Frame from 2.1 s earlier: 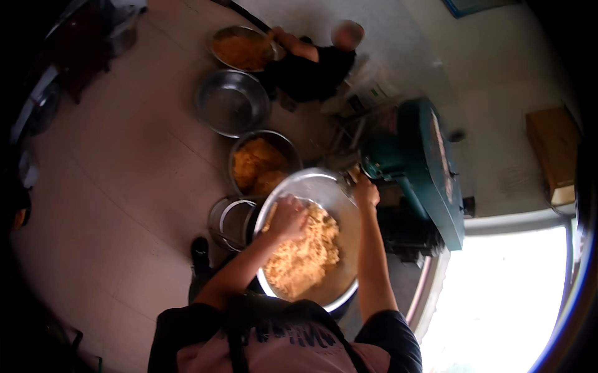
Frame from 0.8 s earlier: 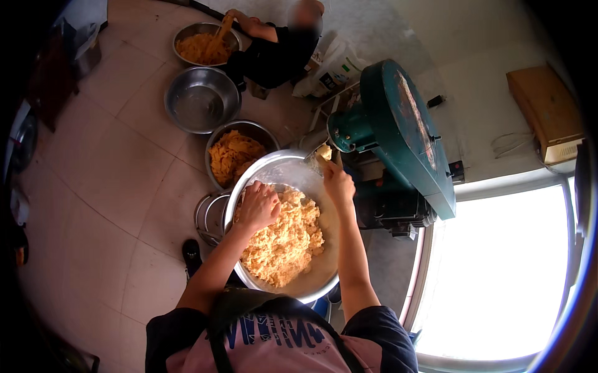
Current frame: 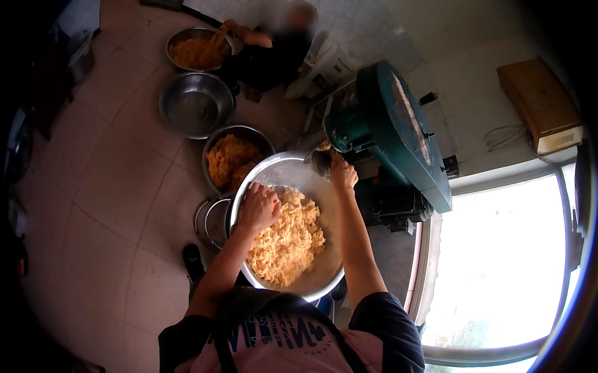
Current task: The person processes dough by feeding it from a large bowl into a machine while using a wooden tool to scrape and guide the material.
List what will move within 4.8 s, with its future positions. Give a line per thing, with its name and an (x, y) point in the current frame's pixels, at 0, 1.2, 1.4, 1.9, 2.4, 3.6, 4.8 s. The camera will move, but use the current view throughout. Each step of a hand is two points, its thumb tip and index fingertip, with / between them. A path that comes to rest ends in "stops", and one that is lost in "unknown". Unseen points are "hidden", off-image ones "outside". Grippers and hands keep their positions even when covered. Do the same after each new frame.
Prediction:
wooden stick tool: (334, 156) (340, 215) (340, 242) (337, 245) (336, 245) (339, 240) (329, 174)
crumbly yellow dough: (285, 237) (287, 237) (282, 236) (270, 241) (267, 230) (288, 239) (287, 236)
left hand: (276, 204)/(273, 201) (271, 203)/(264, 196) (296, 203)/(284, 185) (316, 236)/(302, 220) (304, 252)/(309, 236) (287, 207)/(276, 193) (316, 180)/(317, 154)
right hand: (332, 160)/(334, 154) (339, 227)/(344, 221) (338, 253)/(341, 249) (333, 253)/(338, 251) (333, 254)/(337, 252) (336, 250)/(338, 249) (329, 180)/(324, 171)

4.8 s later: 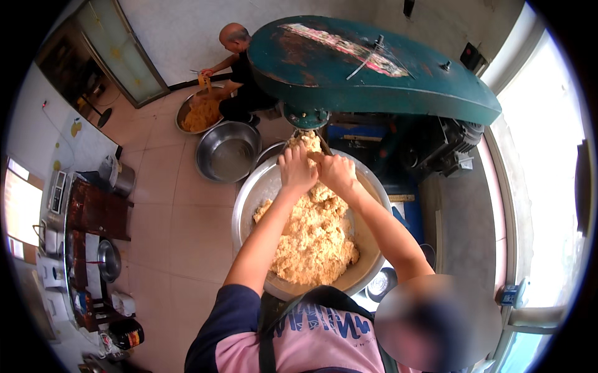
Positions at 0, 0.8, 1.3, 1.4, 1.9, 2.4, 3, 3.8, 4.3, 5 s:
wooden stick tool: (317, 157) (310, 138) (318, 140) (316, 138) (316, 142) (312, 144) (303, 145) (313, 137) (326, 138) (317, 132)
left hand: (316, 167)/(301, 143) (321, 176)/(310, 152) (310, 180)/(306, 158) (312, 180)/(307, 159) (308, 179)/(310, 155) (273, 218)/(277, 206) (273, 220)/(274, 212) (279, 218)/(280, 212) stops
right hand: (318, 163)/(311, 156) (313, 147)/(315, 147) (319, 153)/(319, 150) (314, 147)/(315, 145) (314, 152)/(317, 148) (313, 151)/(309, 137) (297, 152)/(298, 151) (311, 143)/(306, 130) (325, 144)/(327, 143) (316, 136)/(317, 135)

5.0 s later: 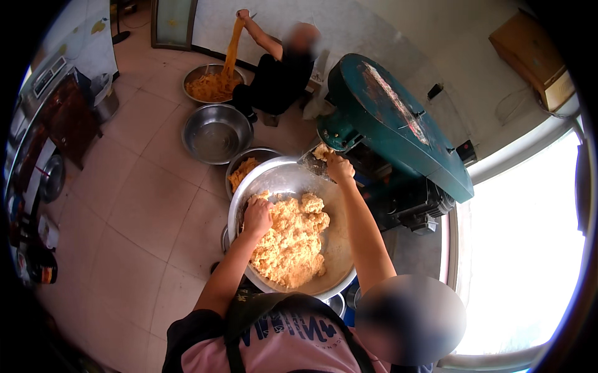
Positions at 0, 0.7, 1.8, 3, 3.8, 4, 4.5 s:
wooden stick tool: (330, 155) (325, 154) (332, 156) (324, 153) (326, 157) (327, 153) (349, 236)
left hand: (267, 212)/(271, 208) (266, 213)/(271, 208) (274, 216)/(277, 211) (271, 216)/(275, 211) (263, 210)/(267, 205) (265, 206)/(268, 201) (271, 218)/(272, 192)
right hand: (329, 157)/(328, 157) (324, 159)/(326, 158) (333, 164)/(332, 163) (324, 153)/(328, 157) (322, 160)/(324, 166) (324, 160)/(328, 163) (347, 245)/(355, 235)

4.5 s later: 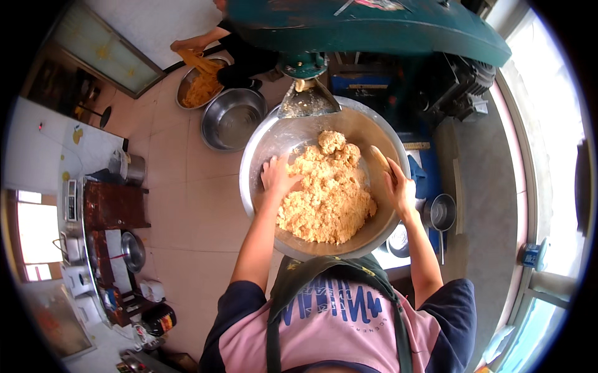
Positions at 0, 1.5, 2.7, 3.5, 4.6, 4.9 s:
wooden stick tool: (381, 161) (383, 167) (383, 167) (378, 169) (376, 166) (326, 111)
left hand: (299, 178)/(286, 153) (338, 155)/(321, 133) (345, 202)/(352, 185) (340, 235)/(360, 234) (304, 113)/(282, 101) (302, 114)/(293, 101)
right hand: (384, 173)/(388, 158) (384, 181)/(391, 169) (385, 180)/(392, 170) (382, 182)/(388, 173) (380, 178)/(386, 167) (336, 127)/(336, 112)

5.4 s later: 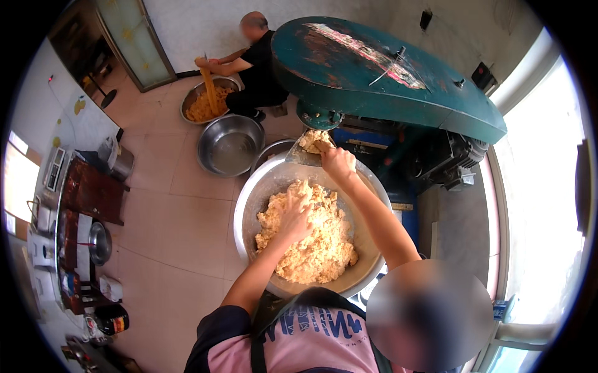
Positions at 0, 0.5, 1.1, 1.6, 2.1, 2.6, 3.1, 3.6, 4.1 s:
wooden stick tool: (323, 146) (325, 142) (320, 142) (323, 143) (329, 142) (328, 132) (322, 134) (336, 130) (325, 131)
left hand: (308, 215)/(312, 197) (275, 209)/(274, 209) (286, 210)/(283, 214) (292, 212)/(289, 216) (295, 216)/(293, 217) (299, 216)/(298, 219) (299, 226)/(297, 222) stops
right hand: (324, 152)/(321, 148) (325, 148)/(316, 130) (310, 142)/(316, 139) (329, 148)/(336, 146) (331, 146)/(332, 139) (327, 137)/(329, 132) (321, 142)/(323, 137) (332, 139)/(342, 139) (328, 143)/(331, 136)

